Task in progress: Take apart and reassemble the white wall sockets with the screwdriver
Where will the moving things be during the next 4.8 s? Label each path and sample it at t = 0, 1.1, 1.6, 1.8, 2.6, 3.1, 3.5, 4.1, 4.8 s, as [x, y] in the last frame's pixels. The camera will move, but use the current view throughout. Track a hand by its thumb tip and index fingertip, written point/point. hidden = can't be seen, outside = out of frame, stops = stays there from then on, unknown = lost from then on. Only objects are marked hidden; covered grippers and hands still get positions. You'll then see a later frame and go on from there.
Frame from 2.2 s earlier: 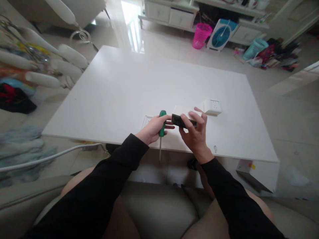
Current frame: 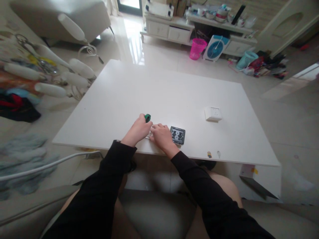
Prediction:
green-handled screwdriver: [147, 120] [143, 124] [140, 130] stops
white switch rocker: hidden [200, 127] [194, 130] [187, 132] [183, 134] [181, 136] stops
left hand: [149, 123]/[148, 121] [144, 125]/[141, 120] [176, 127]/[176, 127] [186, 136]/[185, 134] [181, 137]/[179, 136] [175, 145]/[175, 128] [176, 146]/[176, 131] [175, 146]/[177, 131] [177, 147]/[179, 132]
right hand: [151, 136]/[151, 133] [209, 126]/[198, 123] [200, 125]/[192, 127] [191, 126]/[187, 130] [180, 141]/[179, 128] [180, 142]/[177, 132] stops

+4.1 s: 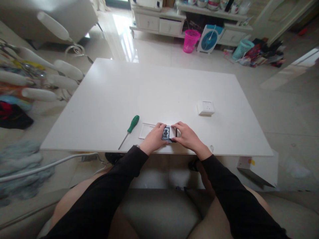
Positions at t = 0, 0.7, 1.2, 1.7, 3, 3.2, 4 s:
left hand: [168, 143]/[168, 129] [169, 144]/[170, 129] [170, 141]/[171, 129] [170, 141]/[171, 128] [170, 141]/[170, 128] [170, 142]/[169, 127] [152, 134]/[153, 131]

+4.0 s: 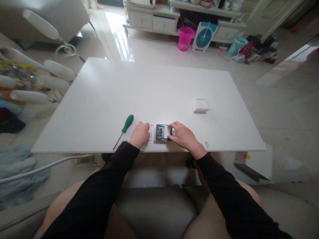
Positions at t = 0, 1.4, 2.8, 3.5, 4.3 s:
left hand: [147, 133]/[148, 130] [157, 134]/[161, 126] [159, 136]/[162, 126] [159, 137]/[162, 127] [160, 137]/[163, 131]
right hand: [169, 136]/[168, 129] [163, 137]/[161, 127] [162, 137]/[160, 126] [162, 137]/[160, 126] [168, 137]/[167, 129]

